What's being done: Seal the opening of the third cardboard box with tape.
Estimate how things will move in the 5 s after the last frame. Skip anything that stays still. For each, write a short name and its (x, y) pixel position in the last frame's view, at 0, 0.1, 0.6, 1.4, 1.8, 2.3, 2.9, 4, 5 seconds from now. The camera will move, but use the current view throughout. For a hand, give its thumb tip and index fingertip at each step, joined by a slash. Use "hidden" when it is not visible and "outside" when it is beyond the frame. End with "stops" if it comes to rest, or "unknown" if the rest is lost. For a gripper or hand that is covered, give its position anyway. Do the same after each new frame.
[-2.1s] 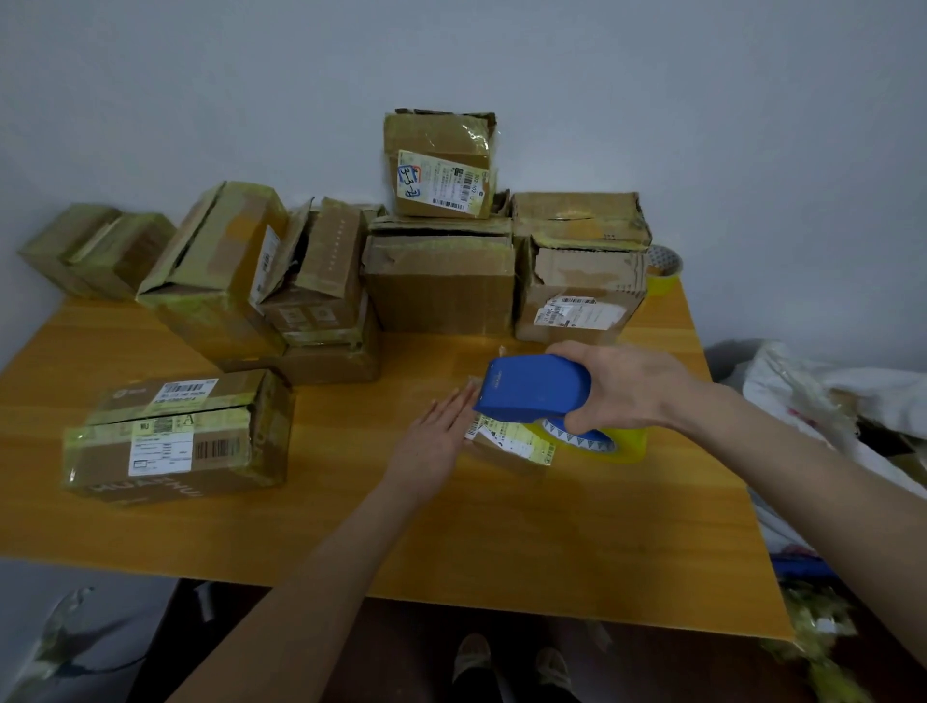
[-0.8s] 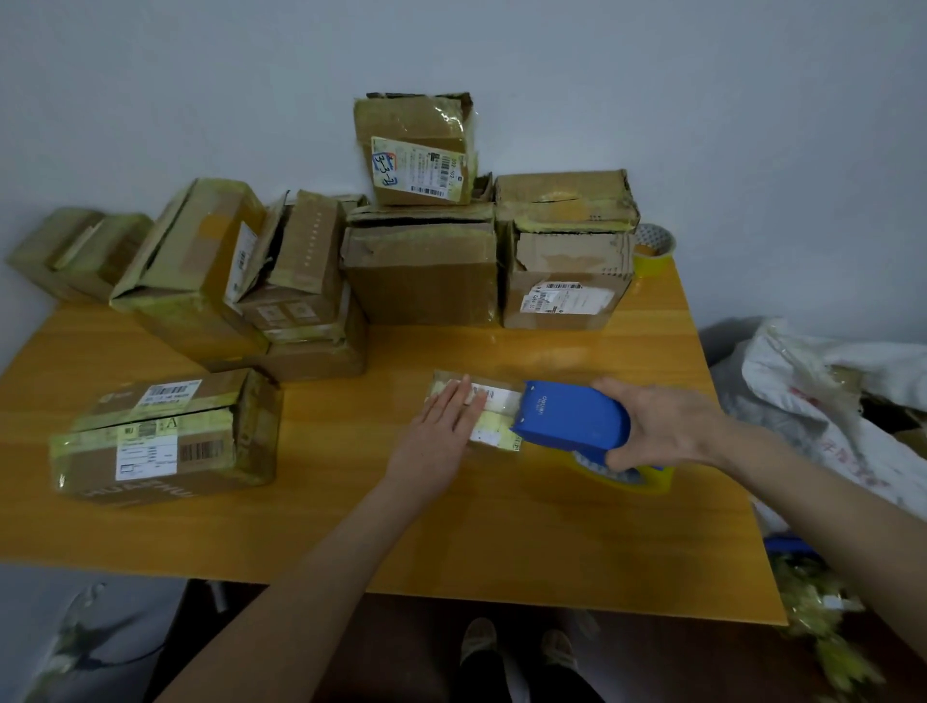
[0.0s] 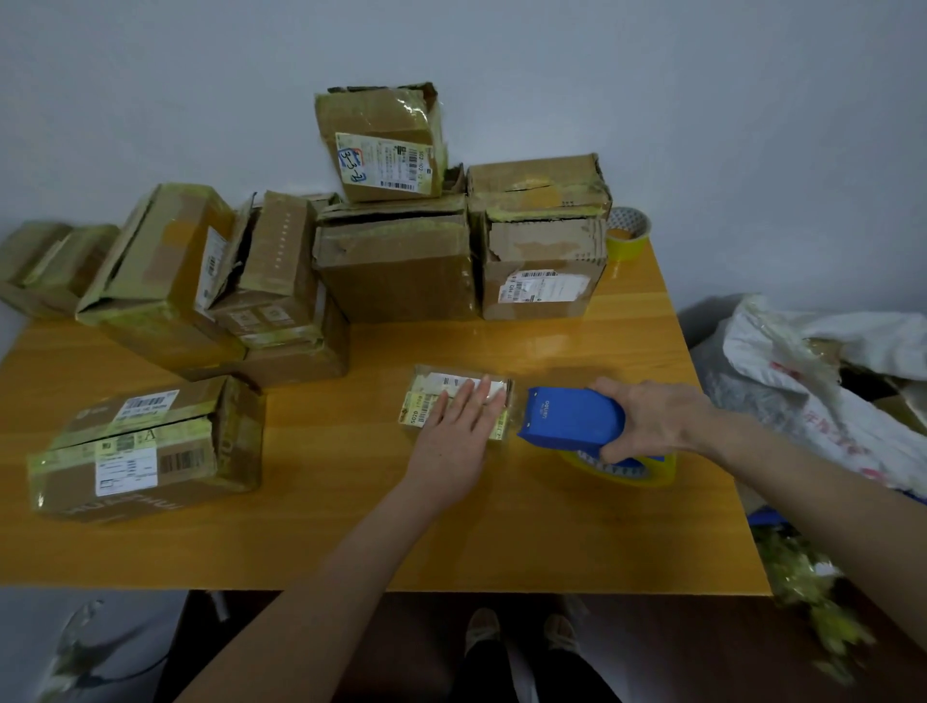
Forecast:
blue tape dispenser with yellow tape roll: (594, 431) (603, 427) (588, 427) (583, 390) (592, 380) (561, 383) (540, 402) (561, 417) (561, 423)
small cardboard box with white and yellow top labels: (456, 404) (457, 405) (457, 406) (464, 387) (457, 392) (445, 393) (445, 393) (445, 393) (456, 390)
left hand: (477, 434)/(499, 382) (473, 432)/(498, 381) (479, 436)/(503, 385) (484, 421)/(506, 389) (460, 429)/(490, 388) (478, 350)/(507, 379) (455, 386)/(455, 390) (414, 416)/(411, 422) (435, 446)/(465, 391)
right hand: (596, 451)/(585, 399) (608, 452)/(593, 399) (580, 447)/(570, 408) (570, 405)/(578, 365) (606, 407)/(585, 354) (582, 413)/(543, 351) (543, 439)/(517, 368) (567, 441)/(541, 392) (569, 454)/(545, 393)

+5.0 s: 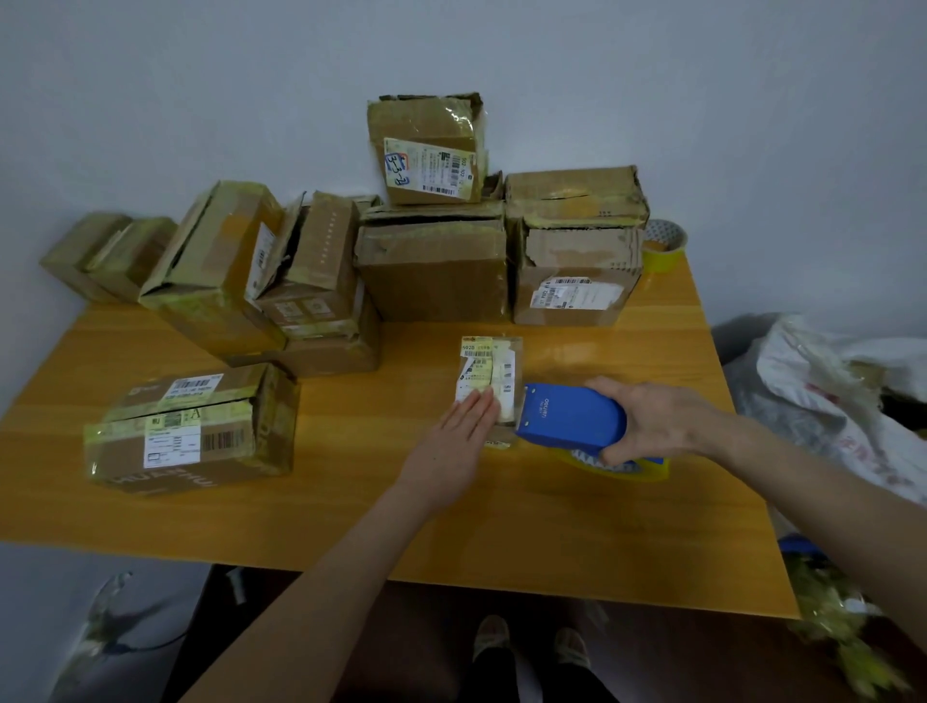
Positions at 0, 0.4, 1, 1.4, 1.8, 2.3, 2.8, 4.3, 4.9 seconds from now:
blue tape dispenser with yellow tape roll: (589, 428) (617, 435) (596, 433) (599, 440) (604, 456) (599, 419) (613, 431) (622, 421) (622, 421)
left hand: (463, 442)/(496, 390) (468, 441)/(494, 388) (470, 444)/(497, 390) (470, 448)/(500, 395) (466, 442)/(491, 390) (478, 444)/(498, 390) (428, 412)/(424, 382) (471, 429)/(457, 399) (481, 416)/(454, 359)
right hand: (597, 459)/(574, 397) (622, 460)/(601, 408) (580, 448)/(570, 411) (574, 453)/(580, 417) (570, 458)/(584, 434) (599, 396)/(607, 400) (627, 384)/(641, 384) (498, 429)/(505, 384) (512, 414)/(497, 403)

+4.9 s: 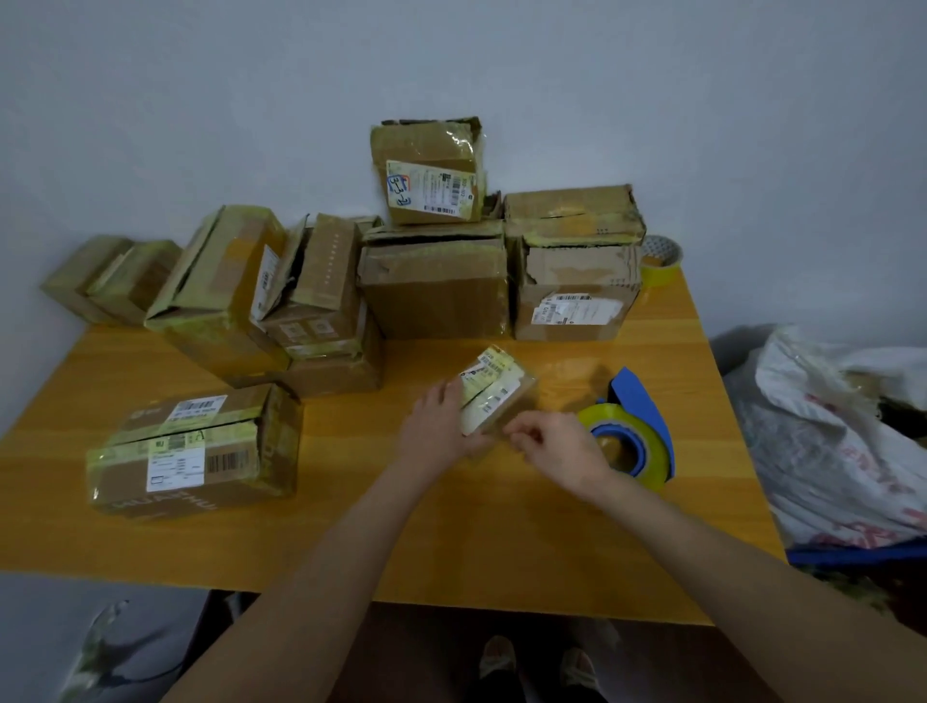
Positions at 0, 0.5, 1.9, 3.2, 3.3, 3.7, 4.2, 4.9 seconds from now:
blue tape dispenser with yellow tape roll: (627, 436) (627, 436) (617, 439) (573, 411) (574, 411) (567, 423) (610, 433) (585, 450)
small cardboard box with white and yellow top labels: (491, 391) (489, 410) stops
left hand: (487, 433)/(458, 376) (485, 426)/(458, 390) (507, 452)/(500, 383) (488, 381)/(511, 403) (505, 399)/(507, 404) (480, 407)/(478, 407) (441, 431)/(438, 433) (449, 439)/(442, 451)
right hand: (518, 431)/(503, 420) (509, 434)/(515, 379) (599, 435)/(622, 407) (593, 450)/(569, 386) (598, 444)/(572, 387) (584, 458)/(546, 383) (633, 462)/(589, 393) (605, 481)/(574, 425)

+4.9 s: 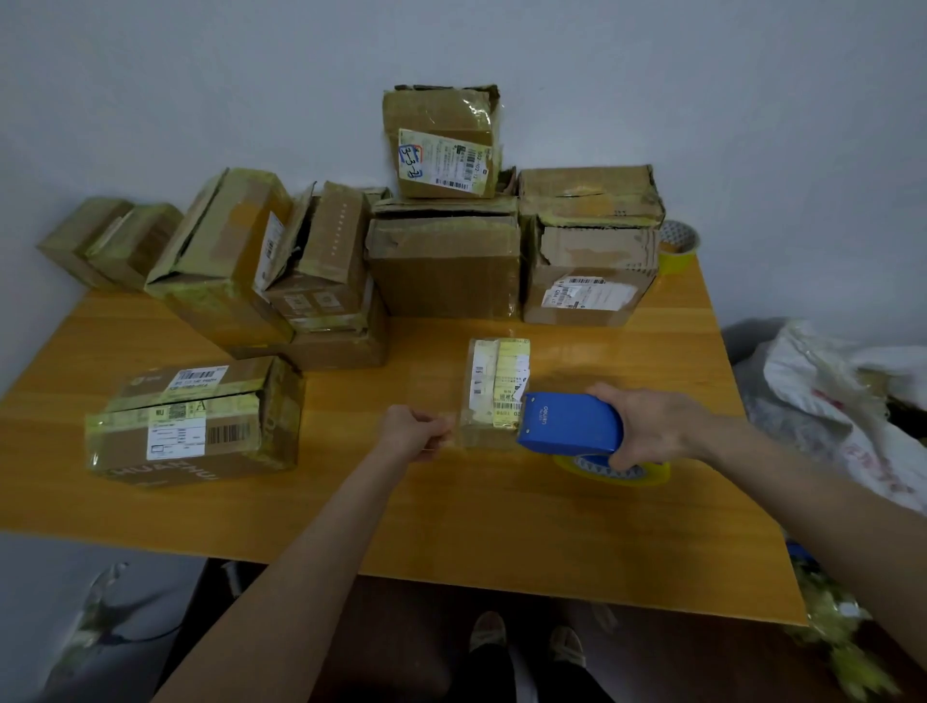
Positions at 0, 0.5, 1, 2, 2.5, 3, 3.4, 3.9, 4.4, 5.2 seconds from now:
blue tape dispenser with yellow tape roll: (591, 436) (585, 437) (605, 443) (604, 449) (632, 410) (595, 412) (607, 409) stops
small cardboard box with white and yellow top labels: (495, 393) (495, 393) (502, 390) (499, 390) (499, 389) (498, 390) (497, 387) (496, 388) (492, 378) (493, 372)
left hand: (453, 420)/(445, 431) (432, 409)/(436, 376) (474, 446)/(510, 391) (480, 448)/(508, 392) (489, 448)/(509, 389) (455, 413)/(442, 374) (486, 405)/(478, 408) (474, 415)/(459, 400) (486, 424)/(461, 403) (464, 424)/(452, 380)
right hand: (611, 468)/(580, 411) (594, 472)/(578, 413) (609, 470)/(584, 400) (575, 458)/(569, 418) (616, 388)/(630, 375) (613, 385)/(621, 401) (494, 406)/(522, 410) (506, 418)/(525, 380) (506, 424)/(525, 373) (499, 403)/(522, 343)

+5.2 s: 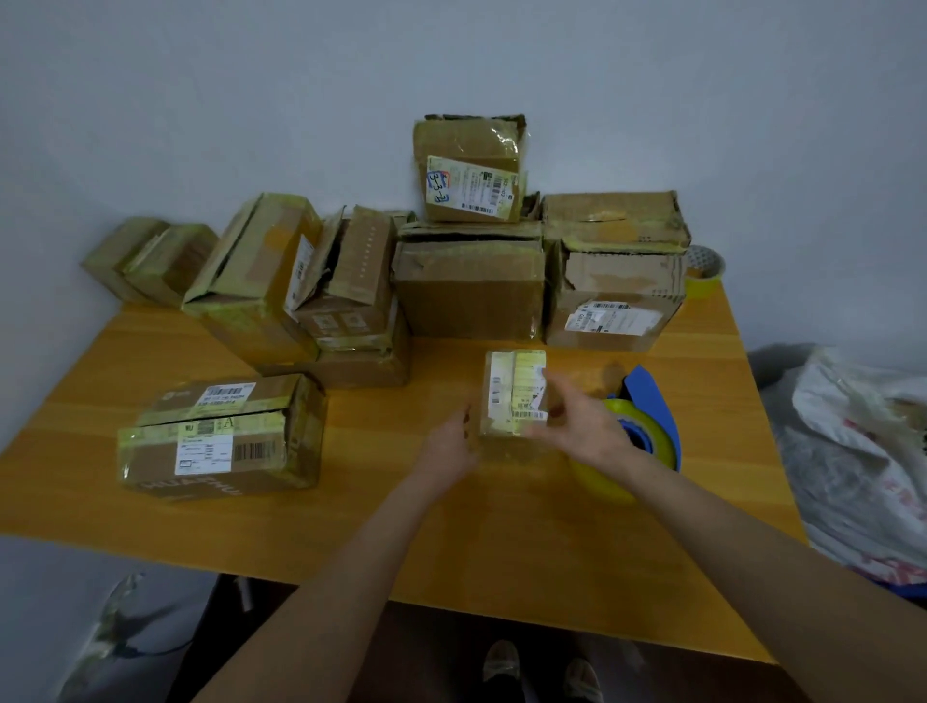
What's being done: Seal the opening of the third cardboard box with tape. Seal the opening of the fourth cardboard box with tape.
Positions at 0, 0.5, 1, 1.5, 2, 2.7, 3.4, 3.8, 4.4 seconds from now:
small cardboard box with white and yellow top labels: (514, 394) (401, 406) (334, 416) (341, 419) stops
small cardboard box with white side label and blue sticker: (469, 168) (469, 168) (469, 168) (467, 159) (466, 153) (505, 332) (514, 452) (511, 450) (523, 447)
left hand: (485, 446)/(473, 401) (384, 426)/(368, 421) (381, 387)/(361, 359) (465, 207)/(446, 182) (440, 115)/(433, 136) (466, 292)/(411, 242) (486, 442)/(473, 400) (490, 444)/(476, 400) (502, 460)/(495, 405)
right hand: (521, 427)/(545, 366) (395, 443)/(414, 410) (404, 408)/(420, 364) (496, 207)/(517, 183) (485, 132)/(521, 139) (530, 305)/(586, 253) (536, 445)/(554, 407) (529, 449)/(556, 406) (631, 445)/(665, 458)

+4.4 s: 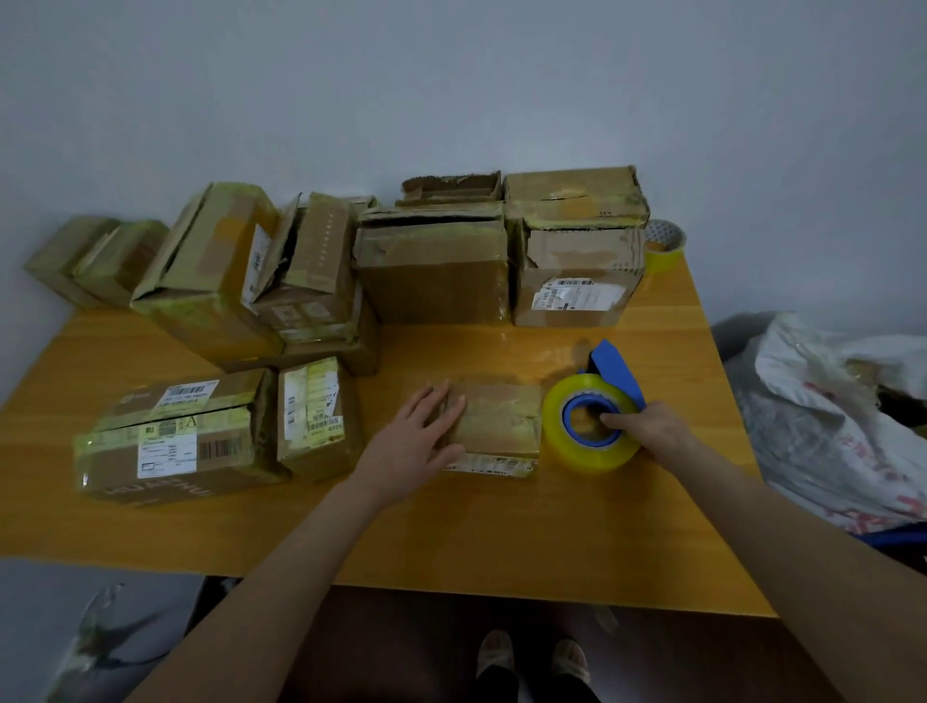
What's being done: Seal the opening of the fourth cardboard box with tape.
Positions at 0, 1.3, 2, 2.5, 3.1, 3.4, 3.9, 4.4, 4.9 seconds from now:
blue tape dispenser with yellow tape roll: (595, 415) (528, 378) (530, 381) (524, 384) (544, 397) (524, 400) (526, 401) (611, 422) (601, 425)
small cardboard box with white side label and blue sticker: (490, 426) (484, 450) (484, 450) (484, 450) (484, 450) (484, 450) (494, 453) (495, 436) (497, 438)
left hand: (469, 441)/(462, 388) (449, 403)/(444, 376) (430, 372)/(461, 384) (421, 387)/(423, 391) (413, 411)/(415, 421) (433, 418)/(426, 412) (458, 450)/(452, 400) (457, 462)/(454, 395) (495, 461)/(504, 401)
right hand: (598, 419)/(630, 429) (538, 412)/(522, 352) (549, 414)/(523, 351) (532, 408)/(504, 349) (542, 417)/(521, 361) (514, 418)/(503, 366) (506, 418)/(493, 354) (613, 445)/(579, 381) (601, 455)/(581, 393)

